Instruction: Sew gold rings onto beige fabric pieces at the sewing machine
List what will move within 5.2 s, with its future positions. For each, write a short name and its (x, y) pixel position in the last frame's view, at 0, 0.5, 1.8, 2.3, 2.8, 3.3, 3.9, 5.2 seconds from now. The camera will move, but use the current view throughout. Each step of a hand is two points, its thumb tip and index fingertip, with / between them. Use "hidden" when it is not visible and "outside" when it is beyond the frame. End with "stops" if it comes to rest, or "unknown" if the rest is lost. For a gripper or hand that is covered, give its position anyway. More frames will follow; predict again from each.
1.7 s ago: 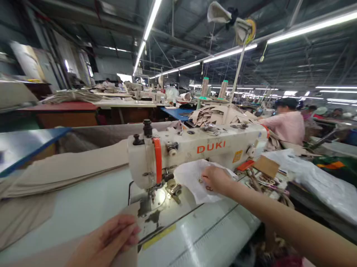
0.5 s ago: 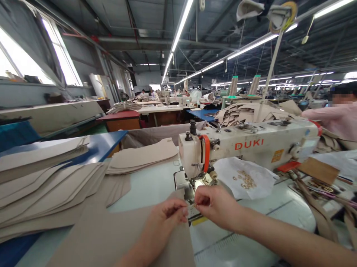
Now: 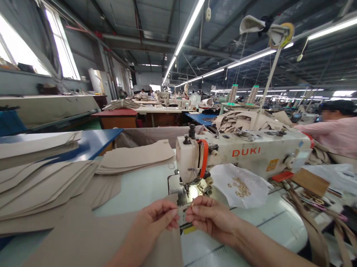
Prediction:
beige fabric panel: (109, 241) (109, 241) (109, 241) (109, 241) (109, 241) (109, 241) (109, 241) (100, 253)
small gold ring: (188, 211) (185, 213) (181, 212) (179, 213) (179, 213) (174, 222) (177, 213) (183, 216)
short beige fabric tab: (182, 209) (180, 213) (178, 214) (176, 213) (173, 215) (176, 222) (178, 212) (188, 216)
left hand: (180, 212)/(178, 213) (179, 213)/(178, 215) (181, 219)/(180, 226) (182, 214)/(176, 218) (182, 212)/(177, 213) (171, 226)/(171, 222) (180, 214)/(172, 214) (168, 227)/(169, 206)
right hand: (192, 212)/(192, 206) (189, 211)/(186, 209) (183, 216)/(180, 215) (181, 214)/(183, 214) (177, 214)/(182, 212) (175, 233)/(179, 221) (180, 214)/(182, 218) (193, 219)/(194, 220)

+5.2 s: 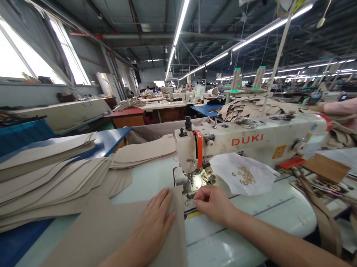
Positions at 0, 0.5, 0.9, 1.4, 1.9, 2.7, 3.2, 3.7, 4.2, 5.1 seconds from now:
beige fabric panel: (117, 231) (128, 243) (132, 248) (134, 241) (136, 236) (138, 232) (138, 232) (137, 233) (135, 237) (151, 209)
left hand: (173, 212)/(174, 194) (179, 209)/(180, 196) (186, 201)/(190, 209) (184, 201)/(188, 206) (186, 200)/(188, 206) (190, 198)/(191, 204) (190, 198)/(191, 203) (190, 200)/(191, 204) (187, 201)/(192, 204) (190, 183)/(193, 186)
right hand: (196, 204)/(196, 206) (186, 202)/(190, 202) (190, 201)/(191, 203) (203, 213)/(200, 217) (193, 225)/(194, 224) (193, 227)/(195, 227) (193, 228)/(195, 227) (193, 221)/(190, 218) (193, 218)/(190, 215) (195, 196)/(195, 195)

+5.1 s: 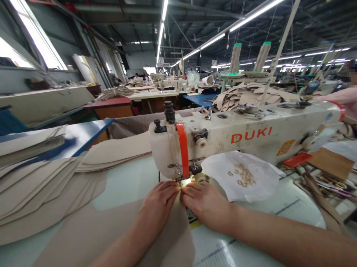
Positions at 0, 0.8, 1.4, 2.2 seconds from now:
beige fabric panel: (123, 231) (123, 227) (118, 242) (119, 227)

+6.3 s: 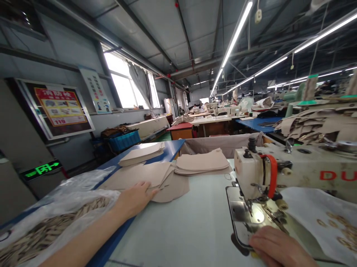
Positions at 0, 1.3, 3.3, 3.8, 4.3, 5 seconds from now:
beige fabric panel: hidden (188, 258) (184, 232) stops
right hand: (257, 252)/(249, 249) outside/(224, 257) (291, 250)/(279, 246) (313, 214)/(315, 216) (305, 211)/(306, 205) (311, 215)/(303, 213)

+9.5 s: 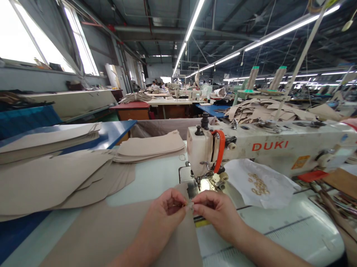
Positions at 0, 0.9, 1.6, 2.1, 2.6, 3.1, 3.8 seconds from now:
beige fabric panel: (123, 234) (124, 242) (124, 251) (121, 260) (121, 258) (125, 248) (128, 243)
left hand: (189, 208)/(184, 206) (179, 230)/(183, 206) (191, 212)/(195, 214) stops
right hand: (192, 209)/(192, 208) (196, 212)/(195, 211) (196, 209)/(196, 213) (195, 209)/(197, 213) (198, 208)/(196, 213) (209, 252)/(207, 250) (198, 245)/(200, 246)

